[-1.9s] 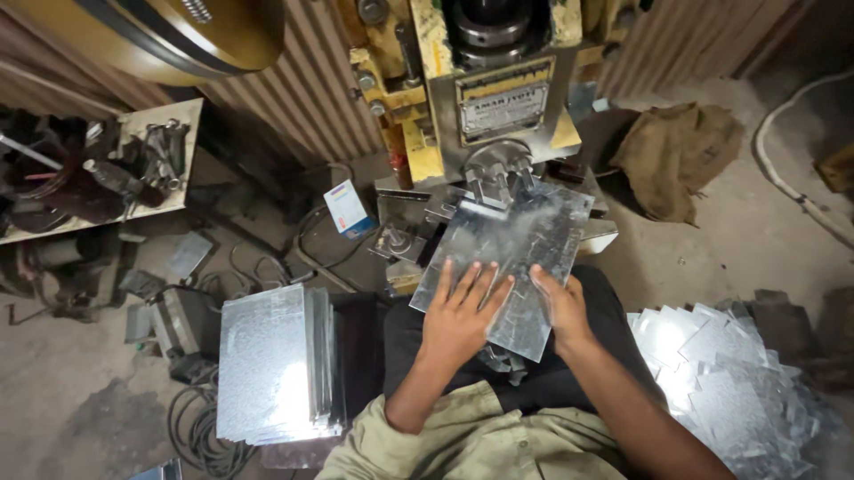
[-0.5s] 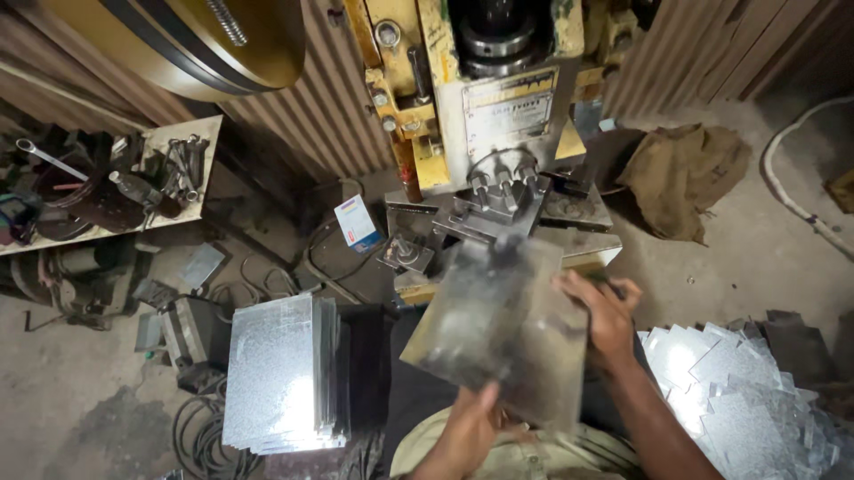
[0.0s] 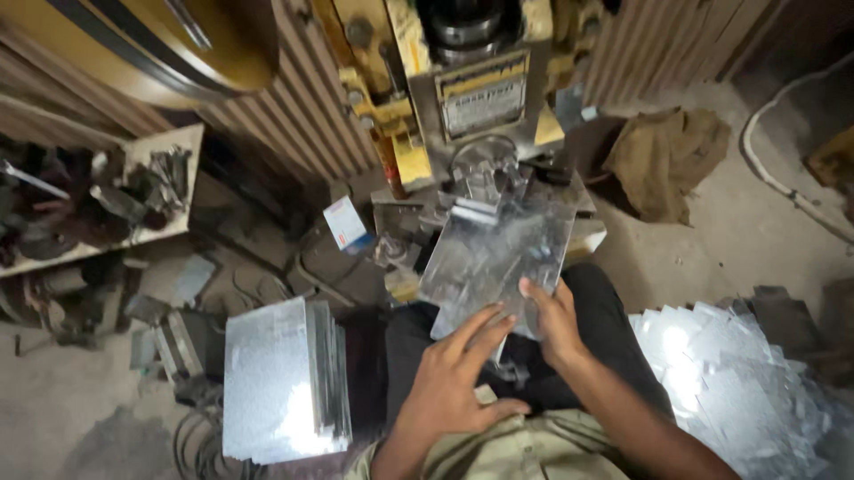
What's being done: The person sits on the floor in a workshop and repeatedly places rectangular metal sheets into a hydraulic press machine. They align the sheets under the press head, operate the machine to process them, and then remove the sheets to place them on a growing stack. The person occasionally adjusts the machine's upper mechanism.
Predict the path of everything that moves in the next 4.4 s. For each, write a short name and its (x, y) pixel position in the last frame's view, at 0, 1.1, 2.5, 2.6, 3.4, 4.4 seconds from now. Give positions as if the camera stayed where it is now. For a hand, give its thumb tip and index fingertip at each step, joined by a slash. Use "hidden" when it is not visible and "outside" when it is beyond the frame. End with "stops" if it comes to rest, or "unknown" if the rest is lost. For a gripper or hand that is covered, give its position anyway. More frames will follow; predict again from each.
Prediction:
galvanized metal sheet: (500, 264) (494, 318) (575, 289) (627, 298) hidden hidden
galvanized metal sheet: (268, 377) (268, 377) (268, 377) (268, 377) (440, 350) (506, 269)
left hand: (520, 409)/(504, 325) (491, 382)/(485, 364) (406, 329)/(398, 320) (360, 347)/(328, 344) (374, 381)/(371, 370) (488, 306)/(499, 280)
right hand: (529, 287)/(531, 275) (541, 336)/(534, 317) (613, 295)/(609, 284) (654, 313)/(652, 303) (539, 378)/(528, 347) (534, 278)/(538, 260)

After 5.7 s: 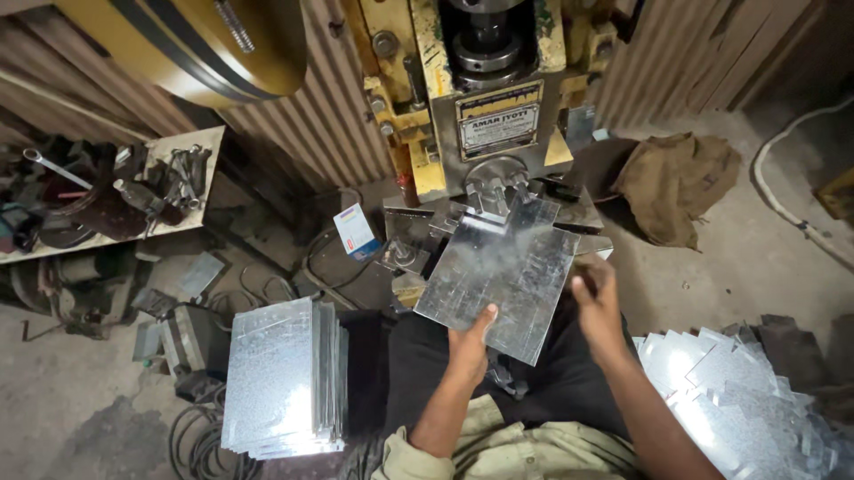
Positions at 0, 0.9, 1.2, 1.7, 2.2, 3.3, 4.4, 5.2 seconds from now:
galvanized metal sheet: (500, 277) (513, 291) (514, 259) (496, 325) (507, 276) hidden hidden hidden
galvanized metal sheet: (270, 373) (270, 373) (270, 373) (270, 373) (270, 373) (260, 403) (429, 354) (517, 276)
left hand: (493, 310)/(475, 290) (495, 407)/(509, 342) (492, 313)/(506, 279) (478, 377)/(477, 363) (491, 321)/(478, 303) (263, 373)/(218, 389) (399, 385)/(390, 349) (512, 372)/(511, 316)
right hand: (573, 280)/(583, 252) (549, 299)/(547, 283) (547, 263)/(546, 252) (548, 342)/(542, 333) (550, 275)/(543, 265) (680, 335)/(676, 329) (519, 380)/(522, 346) (536, 308)/(531, 302)

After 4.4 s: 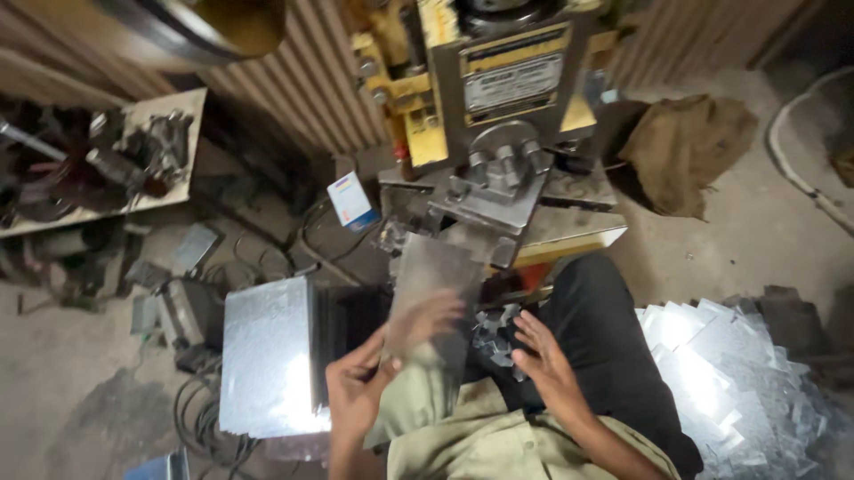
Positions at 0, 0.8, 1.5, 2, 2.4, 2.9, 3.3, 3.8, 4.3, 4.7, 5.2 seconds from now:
galvanized metal sheet: (427, 333) (525, 257) (547, 285) (508, 257) (512, 256) (548, 290) (526, 227) (517, 280) (510, 269) (512, 257) (584, 276)
left hand: (397, 361)/(386, 325) (513, 352)/(514, 295) (476, 354)/(479, 336) (498, 297)/(482, 274) (501, 289)/(480, 268) (473, 386)/(511, 348) (494, 312)/(517, 262) (473, 344)/(478, 319) (498, 326)/(484, 302) (497, 293)/(482, 276) (405, 296)/(391, 283)
right hand: (519, 355)/(522, 320) (539, 284)/(534, 277) (549, 324)/(534, 309) (549, 257)/(551, 239) (577, 256)/(600, 222) (562, 318)/(572, 298) (544, 244)/(545, 231) (557, 290)/(535, 282) (563, 282)/(559, 265) (563, 253)/(559, 238) (647, 271)/(641, 263)

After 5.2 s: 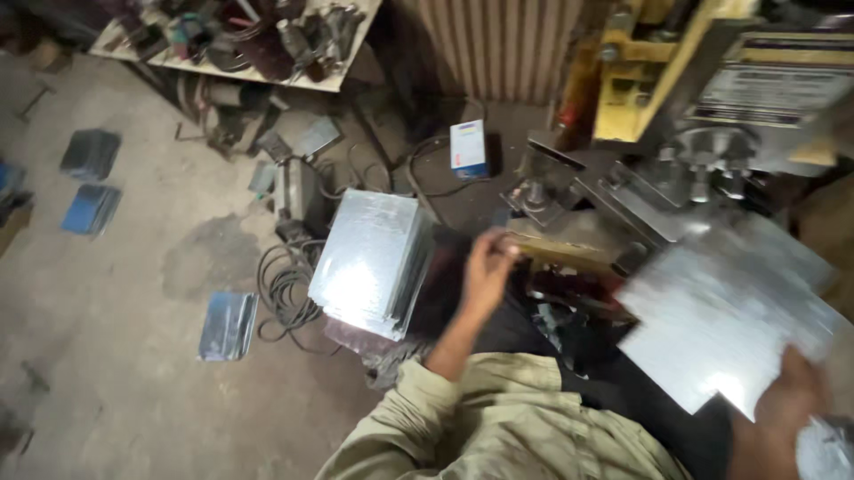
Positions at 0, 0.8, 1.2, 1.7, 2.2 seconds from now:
galvanized metal sheet: (364, 256) (424, 276) (643, 325) (681, 273) (643, 312)
left hand: (510, 251)/(499, 233) (421, 316)/(426, 287) (584, 286)/(586, 261) (601, 337)/(645, 292) (586, 331)/(607, 307)
right hand: (787, 343)/(781, 331) (668, 367)/(661, 359) (644, 367)/(648, 348) (676, 298)/(676, 286) (676, 324)/(646, 306)

